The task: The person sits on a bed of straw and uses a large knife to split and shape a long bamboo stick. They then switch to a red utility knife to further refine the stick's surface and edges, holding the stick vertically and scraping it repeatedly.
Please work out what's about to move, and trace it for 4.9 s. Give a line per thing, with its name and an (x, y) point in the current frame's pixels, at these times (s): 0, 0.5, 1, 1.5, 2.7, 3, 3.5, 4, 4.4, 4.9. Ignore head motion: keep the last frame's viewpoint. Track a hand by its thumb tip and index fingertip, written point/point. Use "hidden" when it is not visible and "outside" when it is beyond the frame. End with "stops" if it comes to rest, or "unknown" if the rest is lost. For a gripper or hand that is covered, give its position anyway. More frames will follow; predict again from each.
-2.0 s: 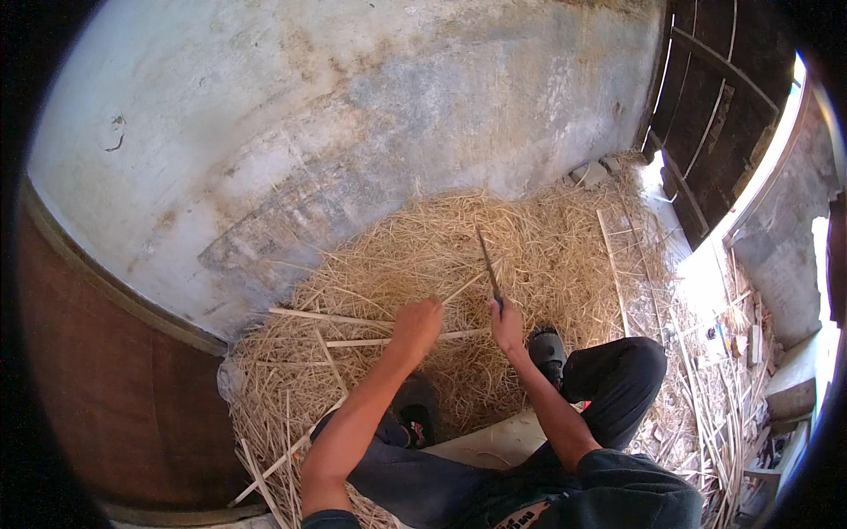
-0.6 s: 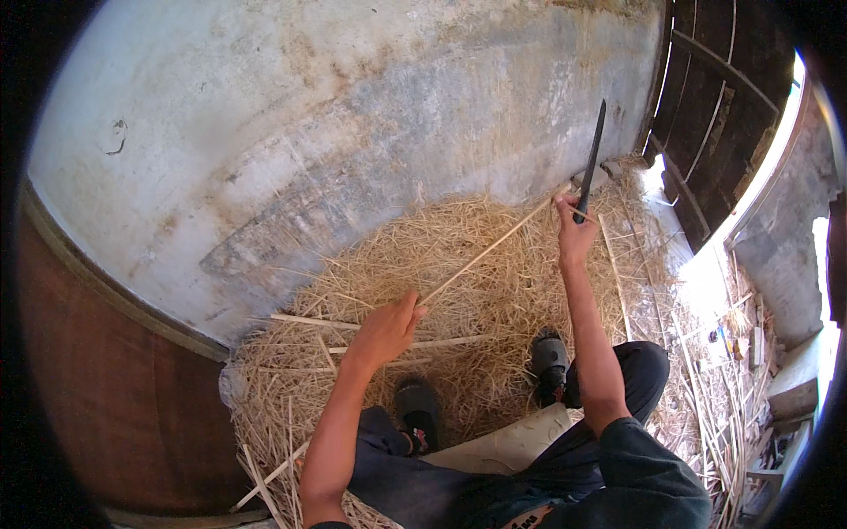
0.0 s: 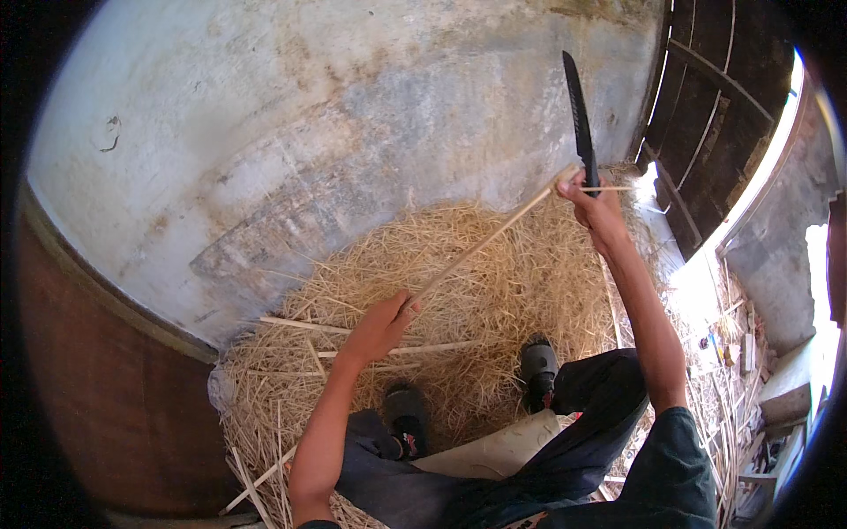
large black knife: (582, 130) (608, 147) (604, 146) (579, 143) (505, 217) (525, 196) (518, 215) (499, 225) (487, 227) (461, 250)
long bamboo stick: (479, 246) (487, 267) (494, 270) (460, 244) (476, 271) (488, 270) (473, 275) (470, 276) (462, 270) (461, 261)
left hand: (413, 309)/(408, 310) (414, 329)/(416, 336) (430, 332)/(421, 337) (431, 295)/(434, 320) (451, 318)/(449, 341) (460, 315)/(457, 338) (445, 323)/(442, 344) (442, 321)/(439, 341) (434, 319)/(432, 337) (433, 323)/(425, 331)
right hand: (561, 185)/(575, 184) (583, 196)/(598, 195) (588, 191)/(589, 193) (585, 210)/(581, 208) (531, 254)/(545, 248) (548, 232)/(562, 229) (545, 253)/(557, 243) (528, 266)/(537, 255) (516, 265)/(529, 254) (505, 279)/(515, 262)

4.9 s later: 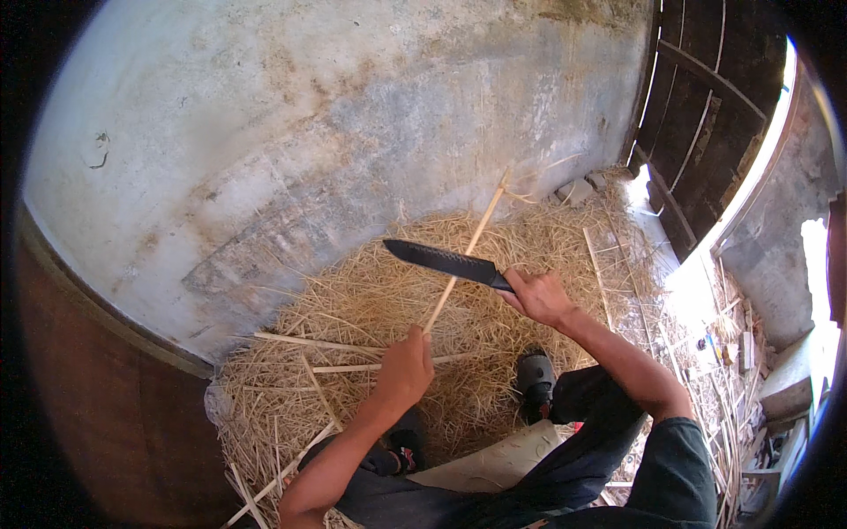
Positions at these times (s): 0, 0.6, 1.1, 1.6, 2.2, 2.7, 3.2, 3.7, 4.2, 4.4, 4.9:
large black knife: (455, 264) (513, 203) (490, 218) (465, 249) (515, 203) (514, 197) (475, 246) (480, 249) (641, 224) (623, 198) (618, 194)
long bamboo stick: (455, 276) (472, 277) (470, 279) (471, 284) (472, 285) (472, 285) (475, 285) (473, 280) (475, 282) (498, 283) (506, 284)
left hand: (428, 339)/(420, 347) (430, 346)/(419, 330) (432, 351)/(421, 334) (440, 346)/(428, 335) (445, 338)/(452, 355) (443, 340)/(448, 352) (447, 336)/(449, 351) (447, 334)/(446, 358) (436, 345)/(434, 369) (451, 345)/(447, 366) (452, 353)/(453, 352)
right hand: (500, 293)/(510, 276) (534, 248)/(547, 241) (520, 262)/(531, 251) (509, 282)/(519, 269) (540, 241)/(549, 234) (532, 247)/(543, 239) (522, 269)/(532, 257) (524, 275)/(531, 261) (635, 218)/(628, 232) (616, 203)/(606, 214) (580, 217)/(594, 221)

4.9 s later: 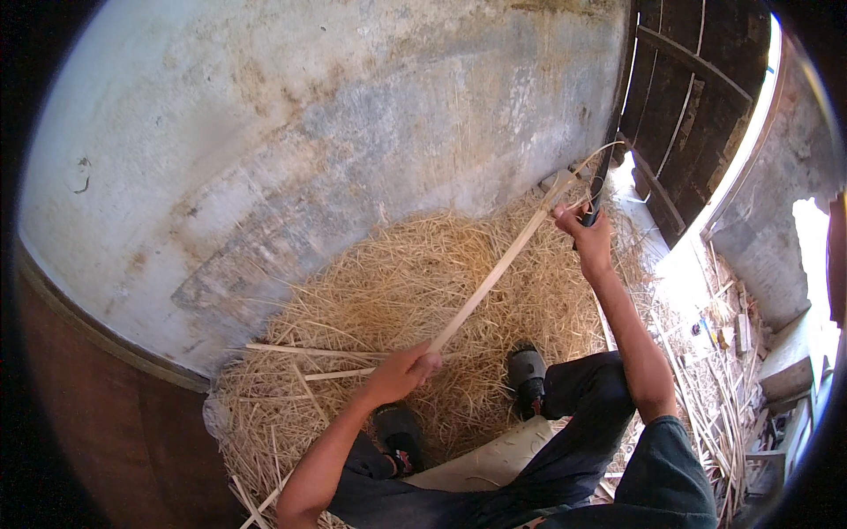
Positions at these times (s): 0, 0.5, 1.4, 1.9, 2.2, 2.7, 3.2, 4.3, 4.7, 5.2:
large black knife: (597, 185) (565, 171) (500, 176) (469, 224) (504, 191) (517, 192) (511, 208) (452, 298) (456, 353) (454, 373)
long bamboo stick: (486, 284) (457, 305) (433, 305) (432, 307) (443, 306) (428, 344) (412, 365) (416, 358) stops
left hand: (435, 357)/(437, 356) (436, 340)/(436, 349) (427, 329)/(423, 355) (427, 336)/(424, 350) (429, 341)/(431, 357) (410, 369)/(404, 351) (392, 377)/(393, 363) (391, 357)/(391, 356) (404, 354)/(410, 351) (400, 358)/(407, 353)
right hand: (559, 211)/(573, 215) (525, 224)/(547, 218) (534, 239)/(540, 239) (509, 254)/(525, 244) (526, 239)/(537, 237) (532, 231)/(535, 243) (529, 240)/(537, 256) (458, 317)/(459, 326) (465, 374)/(466, 378) (459, 386)/(463, 399)

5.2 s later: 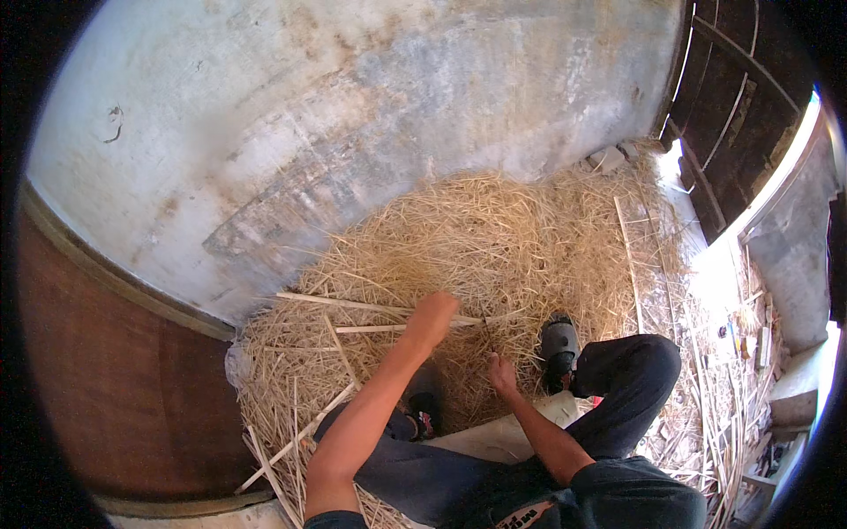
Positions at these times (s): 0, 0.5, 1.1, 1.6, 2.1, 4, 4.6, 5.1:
large black knife: (488, 336) (497, 312) (498, 329) (496, 330) (502, 320) (495, 321) (498, 337) (488, 325)
left hand: (440, 314)/(447, 309) (447, 315)/(457, 305) (450, 313)/(455, 303) (433, 318)/(433, 314) (428, 318)/(429, 315) (453, 309)/(449, 315) (453, 316)/(452, 316) (456, 307)/(455, 303)
right hand: (492, 351)/(493, 364) (499, 333)/(498, 346) (502, 335)/(500, 335) (503, 346)/(498, 362) (507, 340)/(503, 355) (500, 341)/(502, 354) (496, 352)/(498, 360) (498, 342)/(495, 357)

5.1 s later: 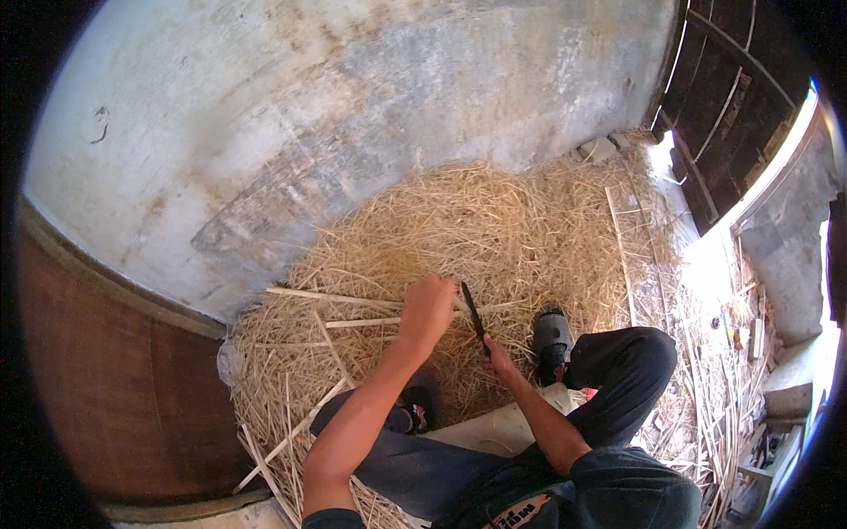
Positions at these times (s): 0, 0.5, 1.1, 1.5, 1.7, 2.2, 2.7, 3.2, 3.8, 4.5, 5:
large black knife: (476, 319) (483, 311) (484, 316) (488, 330) (491, 329) (491, 308) (496, 263) (485, 322) (493, 311) (490, 312) (493, 255)
left hand: (443, 302)/(441, 297) (438, 279)/(439, 280) (461, 281)/(466, 307) (432, 283)/(435, 311) (436, 286)/(432, 310) (451, 287)/(444, 307) (447, 291)/(442, 312) (439, 290)/(430, 310) (443, 291)/(436, 311) (439, 289)/(434, 310) (436, 291)/(431, 311)
right hand: (487, 336)/(484, 350) (487, 324)/(482, 334) (488, 332)/(487, 344) (486, 334)/(496, 335) (489, 335)/(500, 336) (495, 326)/(497, 337) (490, 305)/(484, 310) (489, 341)/(487, 353) (487, 323)/(489, 322) (497, 333)/(492, 350) (493, 297)/(484, 310)

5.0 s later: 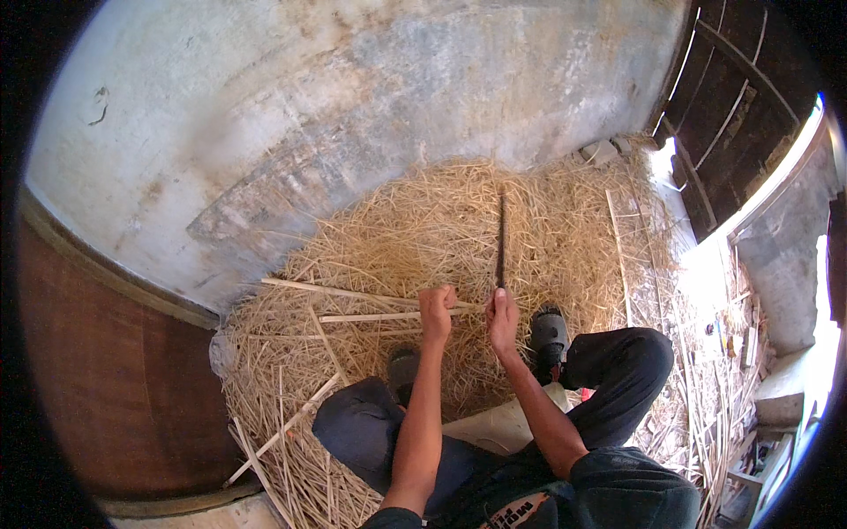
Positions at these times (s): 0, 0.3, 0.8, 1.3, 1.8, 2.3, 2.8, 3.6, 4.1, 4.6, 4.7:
large black knife: (500, 251) (482, 329) (486, 314) (472, 254) (488, 259) (490, 256) (446, 264) (438, 260) (479, 249) (566, 214) (572, 207)
long bamboo stick: (461, 305) (461, 314) (451, 292) (438, 284) (422, 293) (420, 295) (430, 295) (437, 304) (410, 302) (411, 293) (421, 290)
left hand: (442, 285)/(436, 305) (447, 284)/(440, 301) (426, 282)/(418, 304) (377, 299)/(384, 318) (353, 298)/(368, 317) (342, 313)/(362, 331) (369, 312)/(381, 333) (383, 340)/(380, 353) (330, 336)/(346, 354) (283, 305)/(310, 332) (281, 301)/(305, 330)
right hand: (498, 294)/(488, 306) (486, 344)/(489, 350) (488, 320)/(484, 331) (480, 295)/(484, 297) (505, 283)/(497, 302) (489, 292)/(495, 294) (463, 303)/(472, 304) (464, 309)/(472, 302) (494, 285)/(490, 305) (530, 261)/(535, 254) (536, 261)/(545, 246)

